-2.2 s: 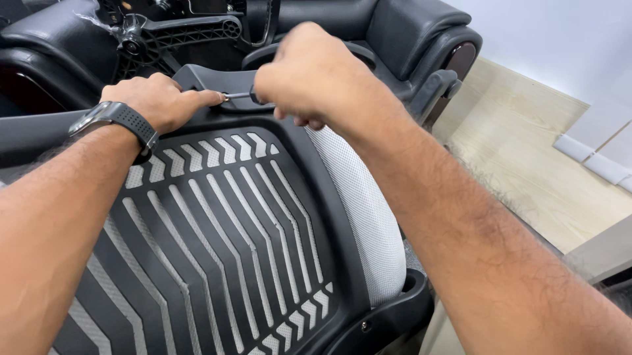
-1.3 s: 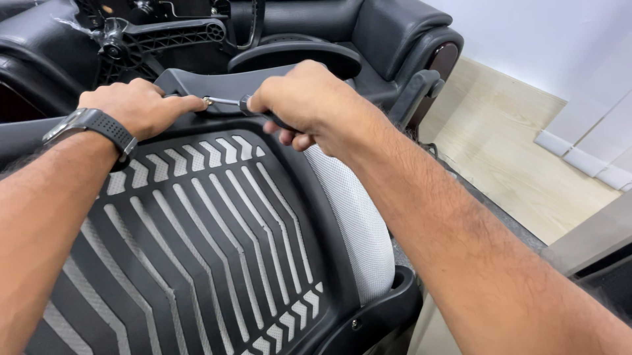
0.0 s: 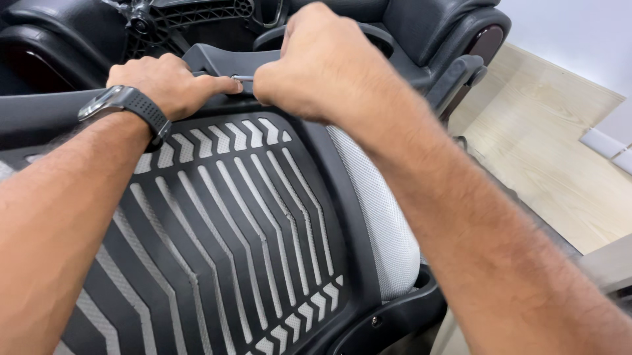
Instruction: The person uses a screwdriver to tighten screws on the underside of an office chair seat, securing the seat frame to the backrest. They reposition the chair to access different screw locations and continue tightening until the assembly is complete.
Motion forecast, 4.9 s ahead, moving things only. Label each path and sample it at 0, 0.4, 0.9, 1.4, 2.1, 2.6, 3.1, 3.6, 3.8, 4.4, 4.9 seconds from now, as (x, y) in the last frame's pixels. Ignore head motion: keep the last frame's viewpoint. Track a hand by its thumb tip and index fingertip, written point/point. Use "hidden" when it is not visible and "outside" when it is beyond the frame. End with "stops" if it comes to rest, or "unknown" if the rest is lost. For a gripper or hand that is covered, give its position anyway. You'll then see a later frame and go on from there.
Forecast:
black-handled screwdriver: (252, 80) (260, 78) (269, 77) (279, 75) (271, 69) (263, 71) (263, 65) (268, 81) (269, 86) (256, 88) (256, 84)
left hand: (239, 89)/(182, 88) (232, 82)/(179, 82) (229, 82)/(179, 84) (242, 91)/(186, 89) (241, 93)/(189, 90) (237, 87)/(192, 93) (236, 80)/(196, 85) stops
right hand: (288, 81)/(300, 61) (274, 65)/(271, 44) (232, 56)/(254, 50) (300, 81)/(306, 66) (294, 70)/(296, 48) (272, 78)/(288, 58) (281, 68)/(289, 50) (287, 92)/(287, 75) (287, 97)/(288, 82) (274, 97)/(277, 79) (282, 94)/(273, 63)

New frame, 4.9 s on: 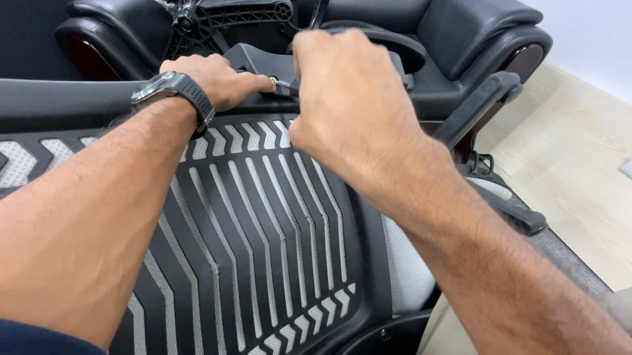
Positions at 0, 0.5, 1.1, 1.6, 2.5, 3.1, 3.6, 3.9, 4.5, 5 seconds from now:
black-handled screwdriver: (293, 88) (310, 84) (311, 74) (315, 80) (308, 84) (300, 84) (303, 94) (308, 101) (311, 81) (305, 97)
right hand: (317, 99)/(311, 70) (330, 97)/(330, 78) (338, 82)/(326, 65) (323, 79)/(334, 93) (331, 90)/(334, 99) (321, 90)/(321, 71) (325, 105)/(324, 110) (315, 108)/(320, 110) (328, 80)/(335, 71) (323, 104)/(327, 111)

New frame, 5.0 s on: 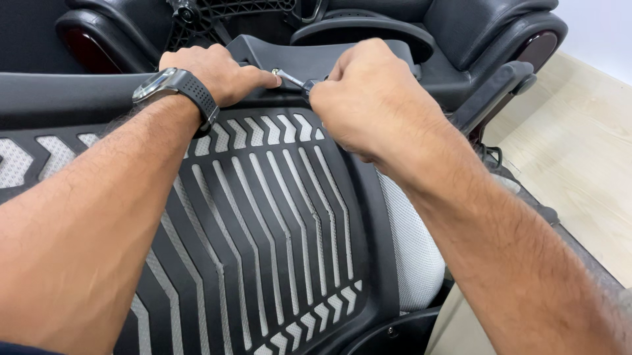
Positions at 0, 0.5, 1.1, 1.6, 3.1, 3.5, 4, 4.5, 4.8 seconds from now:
black-handled screwdriver: (310, 89) (321, 80) (310, 87) (342, 70) (337, 48) (327, 50) (325, 72) (320, 52) (318, 64)
right hand: (330, 96)/(334, 104) (355, 100)/(350, 73) (326, 90)/(328, 94) (354, 87)/(365, 75) (367, 64)/(360, 27) (357, 65)/(351, 26) (337, 74)/(346, 82) (356, 50)/(342, 30) (339, 57)/(346, 64)

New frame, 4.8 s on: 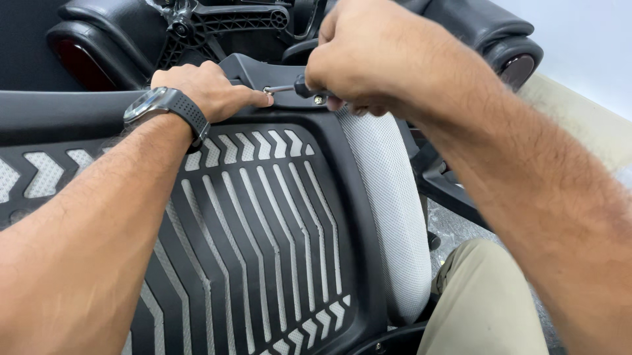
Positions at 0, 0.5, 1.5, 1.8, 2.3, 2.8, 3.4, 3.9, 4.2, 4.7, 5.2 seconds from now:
black-handled screwdriver: (305, 87) (306, 87) (309, 92) (307, 82) (317, 93) (312, 85) (321, 92) (324, 73) (330, 77) (314, 81) (312, 78)
right hand: (325, 81)/(332, 87) (324, 97)/(334, 86) (328, 100)/(339, 90) (334, 87)/(325, 67) (320, 86)/(330, 102) (339, 87)/(339, 71) (323, 79)/(326, 94) (351, 82)/(355, 63) (352, 88)/(357, 56) (338, 87)/(345, 61) (335, 81)/(344, 61)

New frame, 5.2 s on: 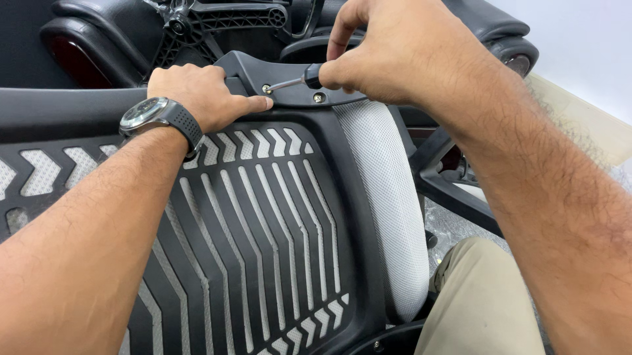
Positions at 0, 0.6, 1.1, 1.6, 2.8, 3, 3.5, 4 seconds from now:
black-handled screwdriver: (314, 76) (313, 66) (325, 87) (310, 82) (322, 80) (314, 70) (284, 84) (322, 87)
right hand: (337, 80)/(346, 60) (323, 52)/(337, 61) (332, 83)/(350, 92) (326, 77)/(338, 78) (336, 82)/(340, 84) (347, 72)/(342, 61) (308, 76)/(326, 79) (339, 90)/(344, 92)

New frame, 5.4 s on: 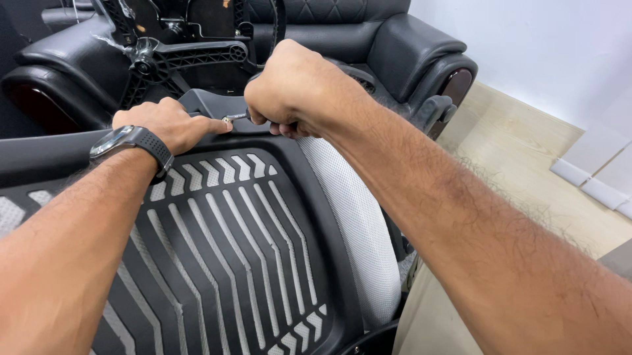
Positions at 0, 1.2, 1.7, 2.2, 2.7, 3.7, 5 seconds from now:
black-handled screwdriver: (251, 115) (285, 133) (330, 118) (324, 120) (312, 108) (316, 113) (320, 114)
left hand: (230, 129)/(180, 130) (227, 141)/(181, 110) (275, 132)/(264, 93) (273, 140)/(262, 92) (276, 140)/(264, 94) (279, 141)/(265, 97) (290, 132)/(266, 96)
right hand: (262, 113)/(270, 122) (293, 140)/(296, 151) (348, 136)/(343, 109) (344, 131)/(335, 104) (333, 102)/(322, 92) (330, 107)/(331, 114) (326, 114)/(336, 124)

